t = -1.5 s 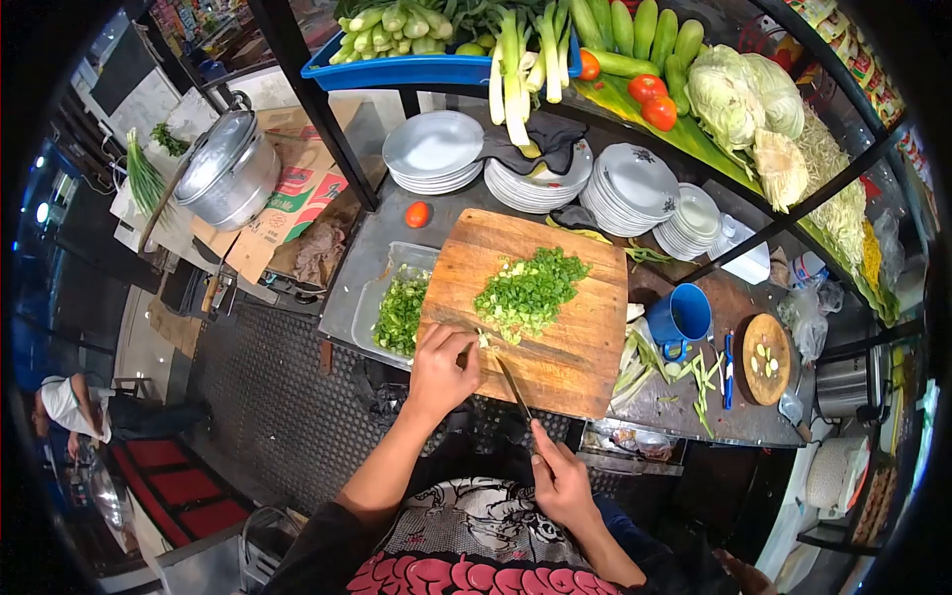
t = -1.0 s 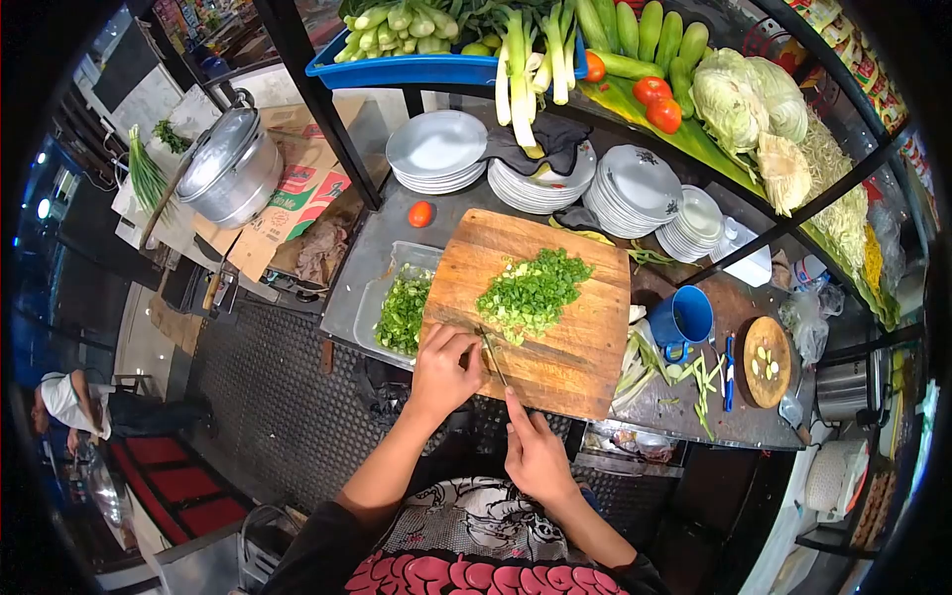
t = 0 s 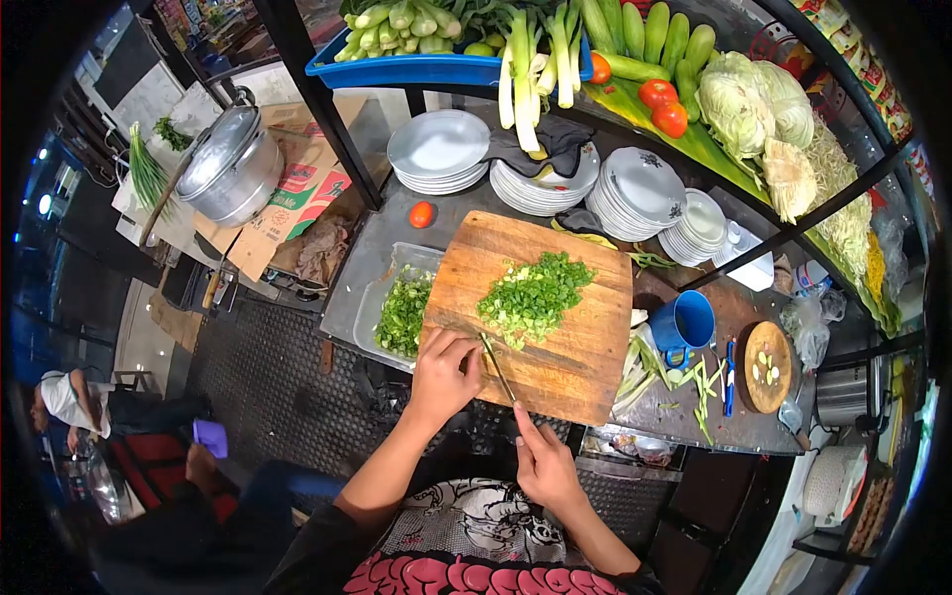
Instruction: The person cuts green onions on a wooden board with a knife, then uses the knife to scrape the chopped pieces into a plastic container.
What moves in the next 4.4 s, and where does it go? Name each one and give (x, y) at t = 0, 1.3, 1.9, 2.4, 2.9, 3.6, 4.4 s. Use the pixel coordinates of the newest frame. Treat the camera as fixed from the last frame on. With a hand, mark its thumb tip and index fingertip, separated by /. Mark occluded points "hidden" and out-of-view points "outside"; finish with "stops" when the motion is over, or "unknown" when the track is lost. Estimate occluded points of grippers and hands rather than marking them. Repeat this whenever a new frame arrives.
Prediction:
kitchen knife: (504, 382) (497, 376) (502, 391) (495, 376) (501, 391) (509, 405) (500, 393)
right hand: (519, 446)/(519, 401) (509, 440)/(508, 393) (509, 451)/(513, 408) (502, 441)/(508, 391) (511, 449)/(512, 408) (522, 468)/(522, 426) (511, 458)/(513, 411)

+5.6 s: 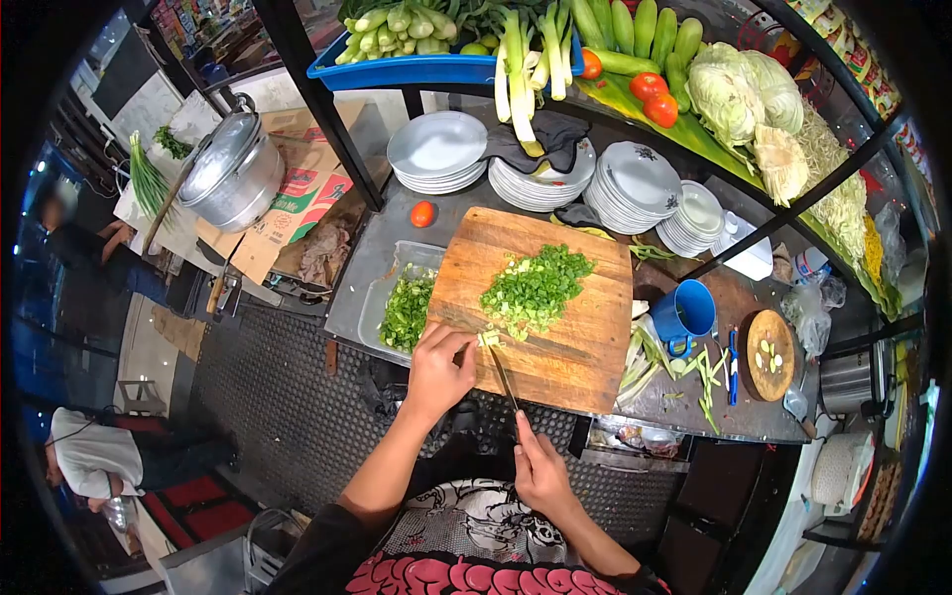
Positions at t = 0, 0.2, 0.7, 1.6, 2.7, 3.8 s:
kitchen knife: (509, 390) (505, 382) (500, 374) (498, 369) (505, 379) (507, 381)
right hand: (517, 450)/(520, 409) (515, 438)/(515, 398) (512, 436)/(513, 389) (511, 431)/(511, 383) (517, 442)/(517, 395) (520, 442)/(519, 400)

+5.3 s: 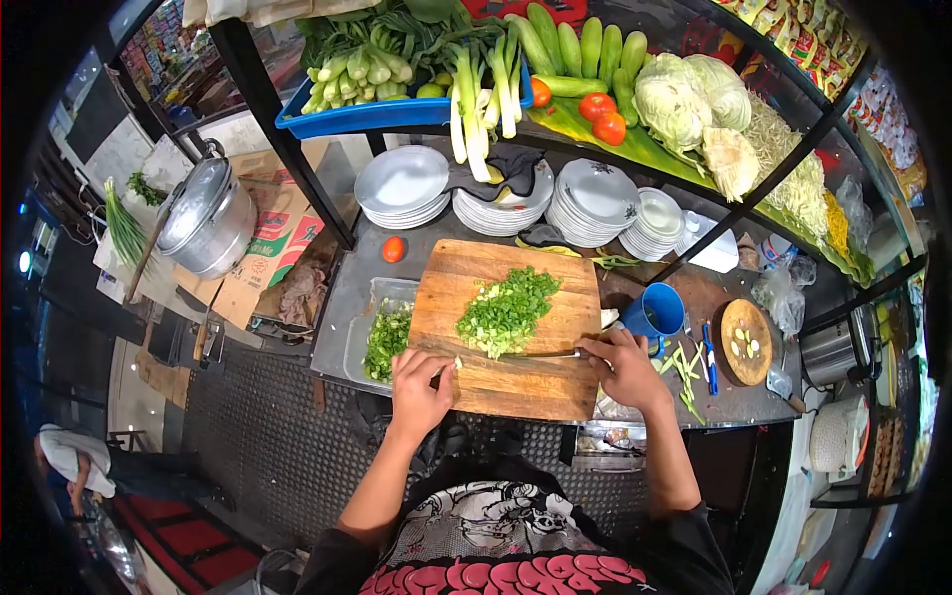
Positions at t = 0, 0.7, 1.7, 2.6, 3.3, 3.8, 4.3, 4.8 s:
kitchen knife: (553, 354) (529, 362) (481, 381) (476, 389) (484, 398) (478, 388) stops
right hand: (596, 368)/(583, 347) (576, 376)/(560, 356) (497, 434)/(499, 386) (491, 444)/(490, 401) (503, 457)/(500, 414) (496, 445)/(493, 402) stops

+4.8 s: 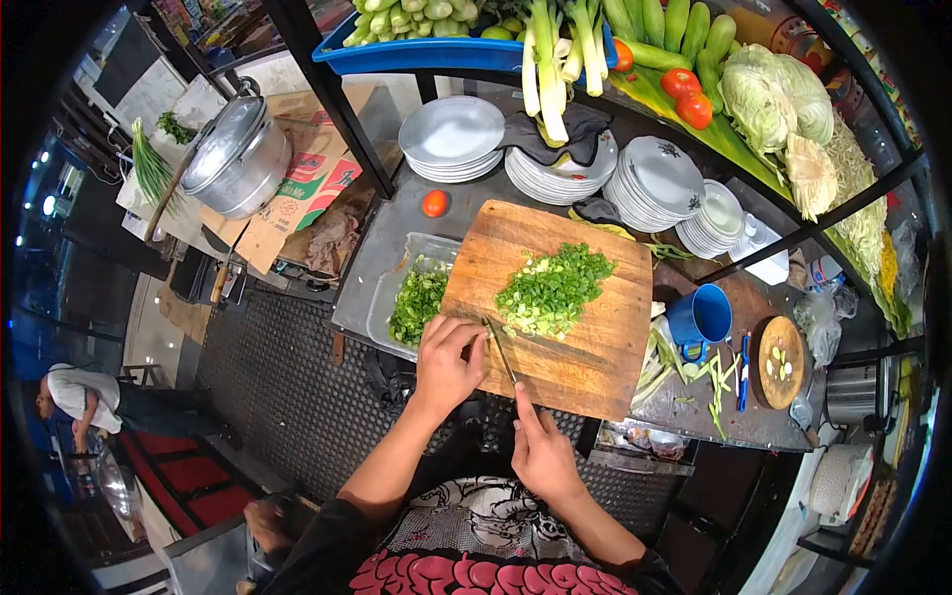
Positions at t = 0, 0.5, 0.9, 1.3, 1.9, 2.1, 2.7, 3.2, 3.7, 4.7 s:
kitchen knife: (507, 367) (527, 386) (508, 370) (501, 359) (506, 373) (503, 368) (527, 385) (545, 393) (551, 373) (544, 399)
right hand: (517, 430)/(522, 382) (537, 451)/(544, 406) (514, 433)/(523, 384) (512, 424)/(518, 374) (513, 434)/(520, 388) (511, 433)/(519, 385) (532, 450)/(540, 408) (558, 452)/(559, 416) (566, 429)/(565, 392) (572, 444)/(566, 411)

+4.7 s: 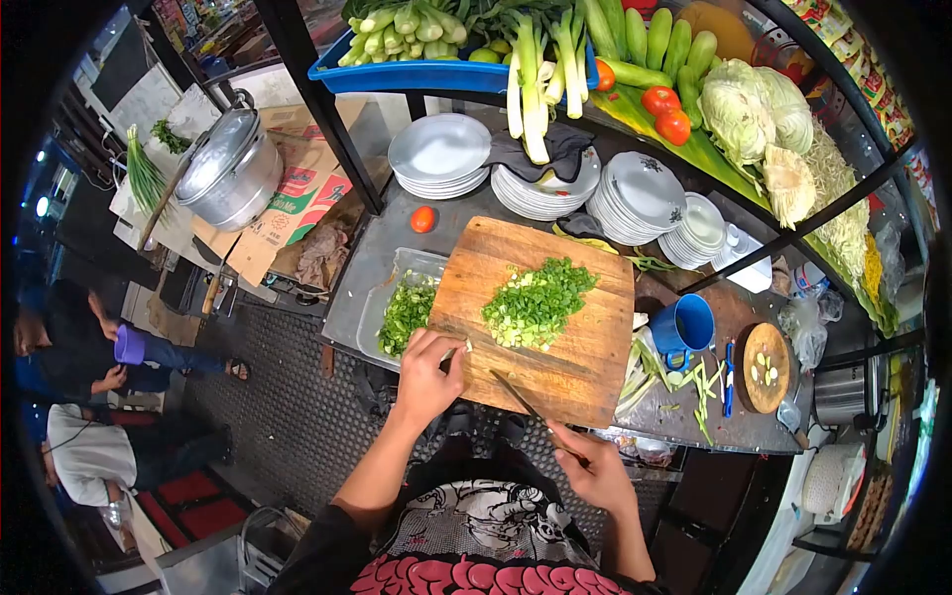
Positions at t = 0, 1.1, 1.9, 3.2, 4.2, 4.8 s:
kitchen knife: (530, 408) (557, 402) (495, 374) (507, 389) (488, 371) (501, 384)
right hand: (558, 451)/(551, 419) (578, 449)/(575, 418) (511, 436)/(512, 393) (521, 451)/(524, 408) (503, 434)/(504, 386) (511, 444)/(515, 399)

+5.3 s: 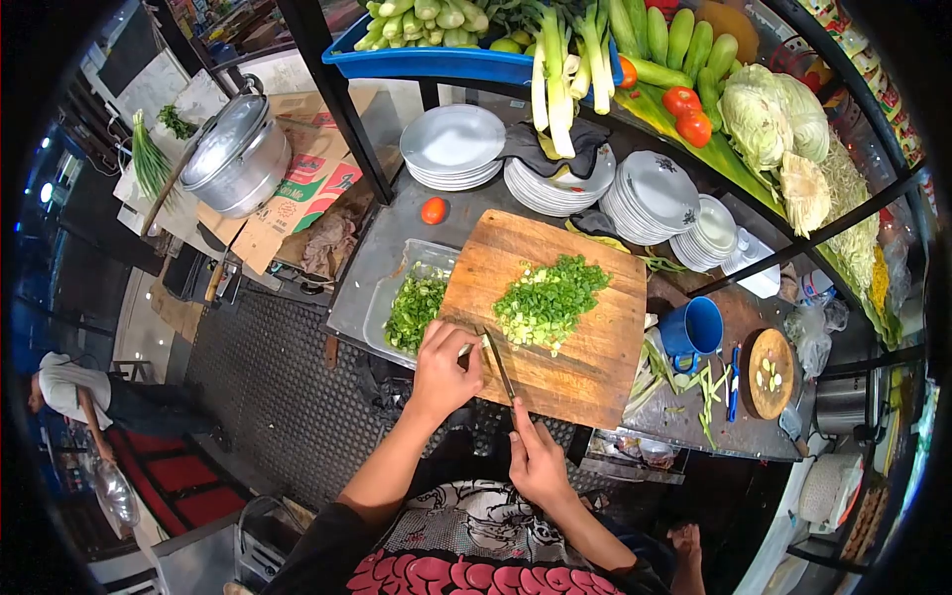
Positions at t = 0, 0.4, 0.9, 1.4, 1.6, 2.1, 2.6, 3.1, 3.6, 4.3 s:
kitchen knife: (504, 378) (502, 378) (515, 394) (505, 381) (511, 379) (506, 382) (506, 384) (518, 385) (528, 388) (502, 378)
right hand: (513, 439)/(518, 395) (515, 440)/(516, 397) (528, 457)/(532, 414) (516, 439)/(519, 397) (518, 440)/(523, 397) (518, 441)/(522, 400) (515, 444)/(520, 399) (527, 444)/(533, 401) (529, 447)/(538, 404) (514, 439)/(516, 394)

